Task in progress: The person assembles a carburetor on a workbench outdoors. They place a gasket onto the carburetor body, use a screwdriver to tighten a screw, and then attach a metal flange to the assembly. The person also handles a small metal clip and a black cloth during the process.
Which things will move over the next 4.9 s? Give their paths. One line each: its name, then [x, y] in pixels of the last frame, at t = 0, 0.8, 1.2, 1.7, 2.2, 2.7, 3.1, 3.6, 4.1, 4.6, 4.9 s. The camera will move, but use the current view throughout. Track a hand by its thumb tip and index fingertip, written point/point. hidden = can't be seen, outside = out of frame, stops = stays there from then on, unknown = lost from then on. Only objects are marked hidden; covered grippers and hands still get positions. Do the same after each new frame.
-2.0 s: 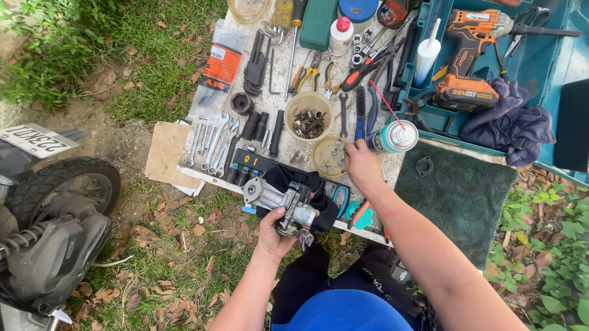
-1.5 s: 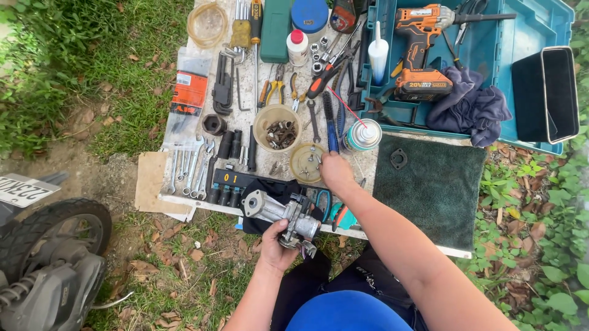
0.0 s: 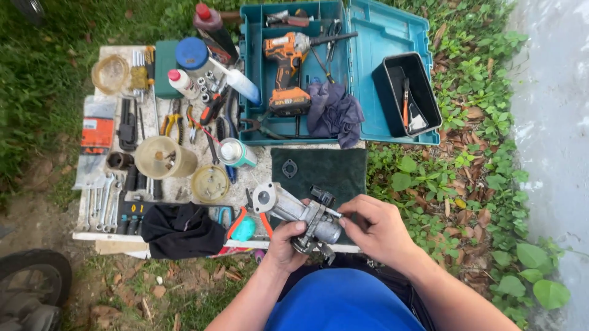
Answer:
silver carburetor body with intake pipe: [302, 218] [256, 227] [257, 223] [258, 223] [259, 224] [257, 222] [258, 218] stops
small silver bolt: [333, 212] [284, 229] [286, 224] [281, 221] [281, 222] [279, 218] [280, 212] stops
left hand: [306, 221]/[312, 208] [262, 244]/[270, 213] [267, 239]/[271, 209] [266, 236]/[270, 207] [267, 237]/[270, 208] [266, 236]/[269, 207] [266, 229]/[268, 202] [267, 224]/[270, 200] [267, 223]/[269, 201] [265, 228]/[266, 202] [267, 228]/[268, 201]
right hand: [343, 219]/[337, 212] [292, 234]/[284, 228] [292, 229]/[289, 223] [285, 227]/[286, 219] [286, 220]/[284, 220] [287, 215]/[284, 220] [284, 215]/[286, 210] [281, 212]/[282, 212] [285, 207]/[284, 212] [283, 212]/[284, 217] [282, 217]/[288, 211]

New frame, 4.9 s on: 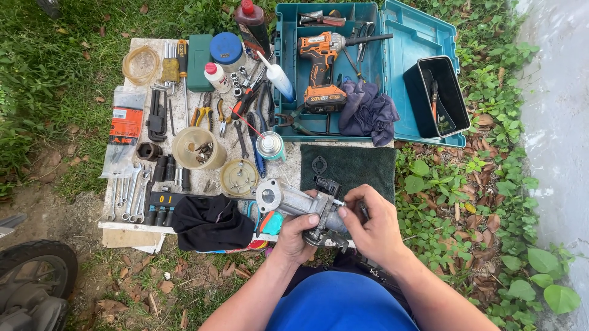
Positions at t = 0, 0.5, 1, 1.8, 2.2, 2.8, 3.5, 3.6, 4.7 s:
right hand: [342, 207]/[347, 201] [341, 203]/[345, 200] [346, 196]/[340, 202] [340, 198]/[340, 201] [340, 196]/[338, 200] [335, 192]/[333, 197] [335, 202]/[338, 197] [336, 201]/[337, 198] [340, 194]/[338, 202]

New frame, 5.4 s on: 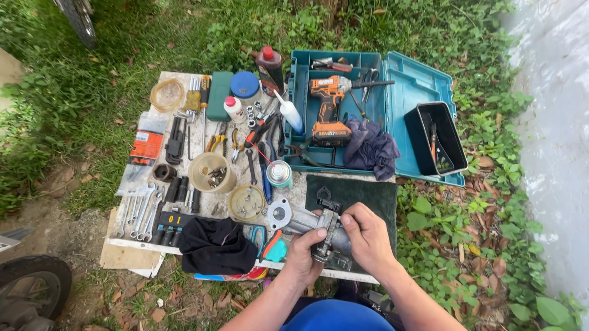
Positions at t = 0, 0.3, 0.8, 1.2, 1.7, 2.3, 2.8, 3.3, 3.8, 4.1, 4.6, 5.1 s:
silver carburetor body with intake pipe: [315, 226] [316, 223] [323, 223] [336, 215] [349, 226] [327, 220] [314, 226] [311, 222] [312, 223] [310, 223] [310, 224] [311, 228]
small silver bolt: hidden hidden hidden hidden hidden hidden [367, 241] [352, 230] [336, 225] [331, 224] [330, 227] [330, 229]
left hand: [324, 231]/[321, 214] [327, 228]/[323, 215] [338, 227]/[335, 215] [344, 217]/[342, 207] [368, 252]/[337, 195] [334, 217]/[341, 206] [301, 211]/[320, 217] [299, 211]/[315, 208] [301, 211]/[315, 205] [303, 214]/[314, 207] [304, 215]/[313, 206] [306, 220]/[316, 211]
right hand: [345, 215]/[345, 225] [346, 214]/[344, 224] [355, 211]/[353, 225] [358, 224]/[350, 212] [366, 213]/[346, 211] [367, 198]/[341, 235] [371, 250]/[355, 245] [355, 227]/[358, 222] [337, 225]/[340, 220] [332, 223]/[337, 219] [331, 227]/[335, 223] [332, 231]/[331, 227]

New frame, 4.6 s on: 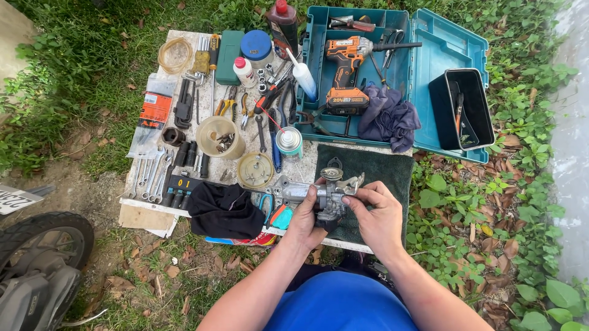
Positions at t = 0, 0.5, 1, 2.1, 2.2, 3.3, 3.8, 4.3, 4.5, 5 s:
silver carburetor body with intake pipe: [321, 195] [321, 199] [306, 207] [237, 226] [239, 225] [294, 204] [325, 201] [339, 204] [312, 209] [246, 215]
small silver bolt: [342, 198] [342, 200] [321, 206] [243, 219] [244, 217] [307, 202] [338, 196] hidden hidden hidden
left hand: [315, 185]/[325, 177] [317, 190]/[327, 182] [300, 197]/[313, 190] [231, 212]/[245, 205] [234, 212]/[248, 205] [291, 193]/[307, 189] [318, 188]/[331, 184] [328, 193]/[343, 189] [299, 200]/[311, 195] [240, 206]/[256, 200]
right hand: [344, 198]/[348, 194] [344, 202]/[343, 198] [323, 206]/[324, 199] [244, 220]/[246, 216] [247, 216]/[248, 215] [311, 204]/[312, 200] [341, 197]/[343, 196] [368, 207]/[366, 195] [363, 183]/[362, 184] [299, 119]/[301, 144]

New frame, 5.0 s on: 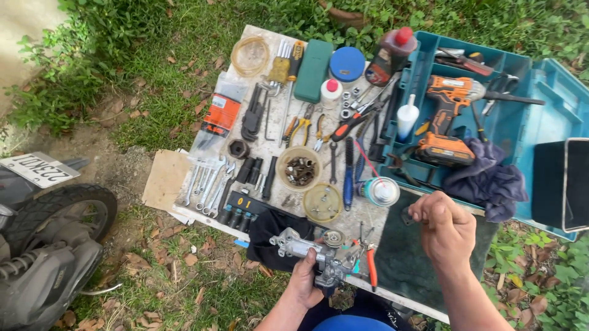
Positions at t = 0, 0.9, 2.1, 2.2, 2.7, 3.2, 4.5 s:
silver carburetor body with intake pipe: [315, 258] [299, 256] [263, 287] [262, 288] [259, 285] [370, 268] [422, 294]
slim silver socket: [260, 181] [260, 181] hidden hidden [267, 208] [446, 300] [469, 307]
left hand: [313, 250]/[324, 240] [295, 248]/[309, 241] [250, 284]/[264, 269] [249, 287]/[263, 271] [249, 284]/[267, 269] [366, 254]/[377, 248] [424, 284]/[428, 270]
right hand: [440, 204]/[425, 223] [363, 136]/[345, 117] [255, 190]/[266, 173] [254, 190]/[267, 174] [268, 217]/[264, 199] [453, 313]/[454, 300] [479, 315]/[478, 306]

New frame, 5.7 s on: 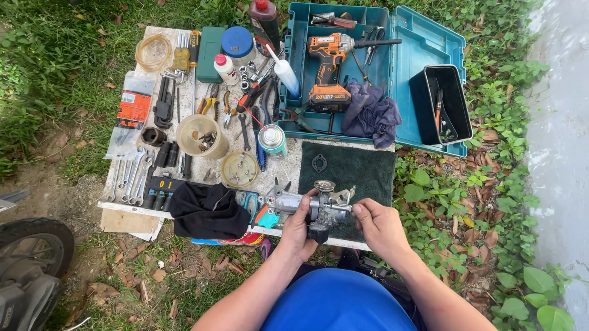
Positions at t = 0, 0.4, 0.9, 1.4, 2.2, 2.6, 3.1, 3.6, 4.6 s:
right hand: [358, 205]/[352, 217] [354, 206]/[350, 210] [350, 208]/[347, 205] [349, 204]/[347, 203] [355, 198]/[346, 207] [351, 212]/[350, 202] [352, 210]/[349, 200] [349, 211]/[349, 208] [357, 201]/[351, 211]

